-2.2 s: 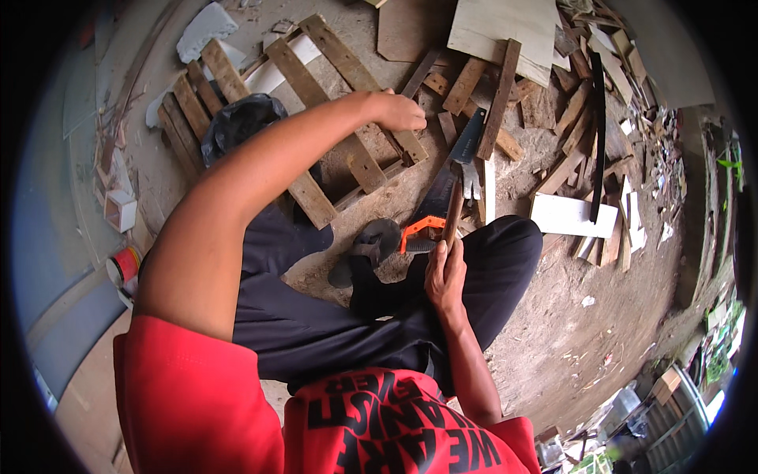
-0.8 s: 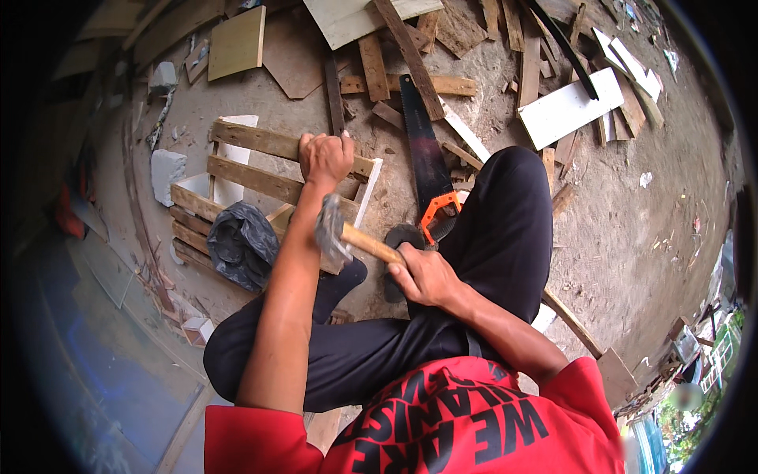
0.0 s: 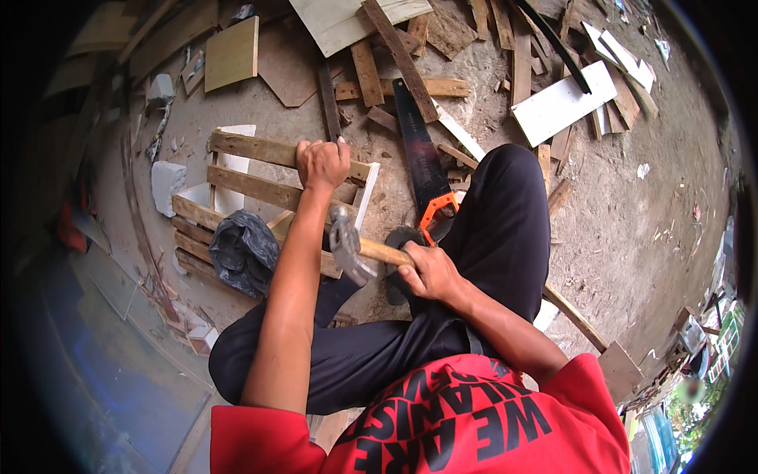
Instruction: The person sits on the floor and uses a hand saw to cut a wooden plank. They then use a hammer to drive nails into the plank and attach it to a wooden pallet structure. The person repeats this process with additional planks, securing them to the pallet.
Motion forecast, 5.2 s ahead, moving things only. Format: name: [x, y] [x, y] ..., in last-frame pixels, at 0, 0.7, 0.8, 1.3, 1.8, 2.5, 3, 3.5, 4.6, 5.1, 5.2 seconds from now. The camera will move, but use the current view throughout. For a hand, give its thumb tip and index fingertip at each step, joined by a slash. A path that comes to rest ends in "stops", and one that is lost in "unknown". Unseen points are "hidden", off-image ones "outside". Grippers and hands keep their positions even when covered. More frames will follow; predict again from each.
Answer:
claw hammer with wooden handle: [368, 249] [384, 234] [389, 217] [400, 206] [410, 231] [402, 215] [402, 209] [409, 211] [396, 204] [383, 219] [381, 219]
right hand: [397, 261]/[409, 258] [402, 250]/[415, 257] [408, 241]/[419, 253] [409, 228]/[416, 239] [415, 239]/[419, 244] [414, 234]/[419, 246] [414, 235]/[418, 245] [415, 232]/[418, 244] [413, 231]/[418, 238] [404, 240]/[416, 245] [402, 241]/[415, 246]

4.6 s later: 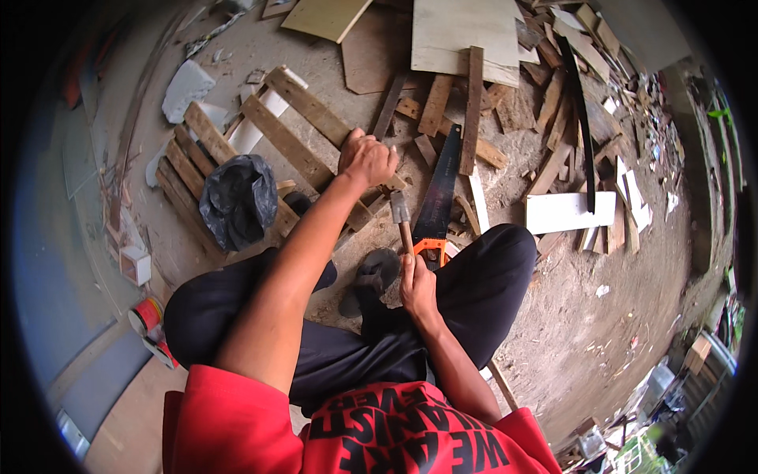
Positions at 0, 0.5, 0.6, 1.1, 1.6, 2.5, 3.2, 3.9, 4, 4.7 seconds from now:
claw hammer with wooden handle: [404, 228] [392, 235] [390, 234] [400, 223] [457, 226] [455, 224] [446, 212] [451, 207] [450, 205] [414, 261]
left hand: [396, 148]/[379, 160] [388, 148]/[372, 160] [387, 147]/[371, 159] [390, 148]/[371, 157] [395, 160]/[371, 153] [361, 200]/[347, 181] [250, 227]/[234, 226] [305, 221]/[263, 212] [305, 220]/[258, 214] [234, 226]/[222, 223]
right hand: [409, 258]/[407, 265] [401, 262]/[406, 271] [399, 263]/[404, 271] [403, 254]/[402, 267] [443, 246]/[423, 269] [438, 241]/[445, 237] [433, 209]/[460, 196] [437, 210]/[454, 196] [439, 209]/[456, 196] [341, 271]/[343, 249]

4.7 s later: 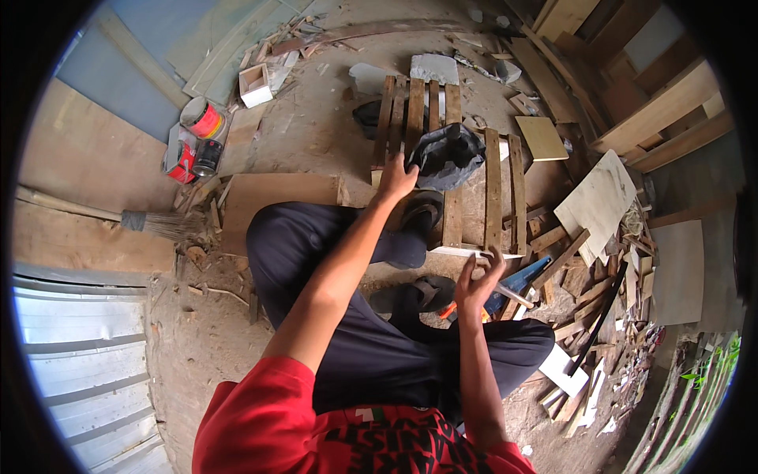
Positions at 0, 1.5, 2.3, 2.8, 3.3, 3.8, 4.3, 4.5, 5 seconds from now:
black plastic bag: [447, 156] [410, 153] [410, 153] [412, 153] [413, 155] [412, 152] [407, 145] stops
small metal nail: hidden hidden hidden hidden hidden [442, 158] [466, 243] [452, 250] [439, 224]
left hand: [415, 165]/[402, 153] [401, 162]/[385, 147] [402, 162]/[385, 148] [403, 164]/[386, 149] [404, 163]/[386, 148] [394, 156]/[388, 146] [465, 239]/[466, 234] [453, 248]/[453, 244] [445, 226]/[443, 220]
right hand: [472, 257]/[494, 246] [417, 165]/[428, 147] [421, 160]/[425, 157] [424, 155]/[429, 151] [425, 157]/[430, 155] [446, 161]/[445, 164] [475, 244]/[463, 251] [490, 280]/[481, 278] [504, 284]/[501, 289]

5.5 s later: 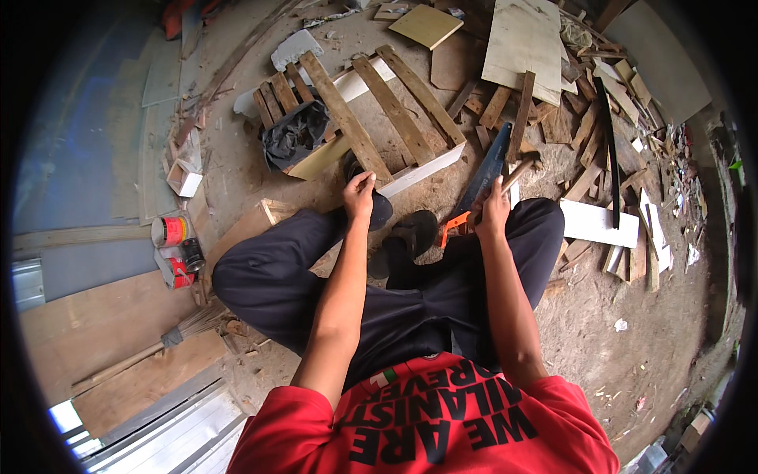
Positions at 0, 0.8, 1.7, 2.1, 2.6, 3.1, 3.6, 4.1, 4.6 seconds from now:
claw hammer with wooden handle: [509, 180] [399, 199] [404, 196] [442, 179] [461, 173] [468, 164] [520, 88] [504, 101] [474, 104]
small metal nail: [370, 178] [379, 177] [380, 175] [373, 180] [369, 179] [362, 152] [269, 29] [351, 51] [372, 54]
left hand: [373, 175]/[371, 171] [380, 174]/[377, 173] [381, 173]/[378, 172] [375, 173]/[372, 175] [367, 176]/[369, 174] [357, 152]/[357, 145] [248, 24]/[272, 21] [348, 48]/[354, 50] [374, 53]/[372, 54]
right hand: [498, 177]/[491, 190] [406, 227]/[419, 235] [411, 226]/[423, 228] [435, 206]/[439, 216] [443, 200]/[450, 210] [449, 191]/[455, 204] [538, 137]/[538, 155] [509, 113]/[514, 112] [452, 82]/[465, 70]

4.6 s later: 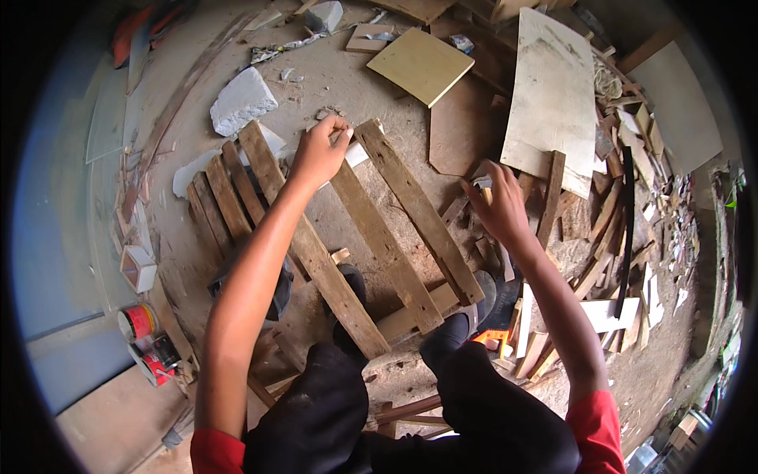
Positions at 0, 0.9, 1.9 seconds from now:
small metal nail: [346, 129] [351, 132] [366, 121]
left hand: [349, 130]/[346, 129] [351, 135]/[350, 132] [366, 121]/[363, 116]
right hand: [467, 184]/[486, 162] [392, 171]/[399, 170] [424, 163]/[426, 160]

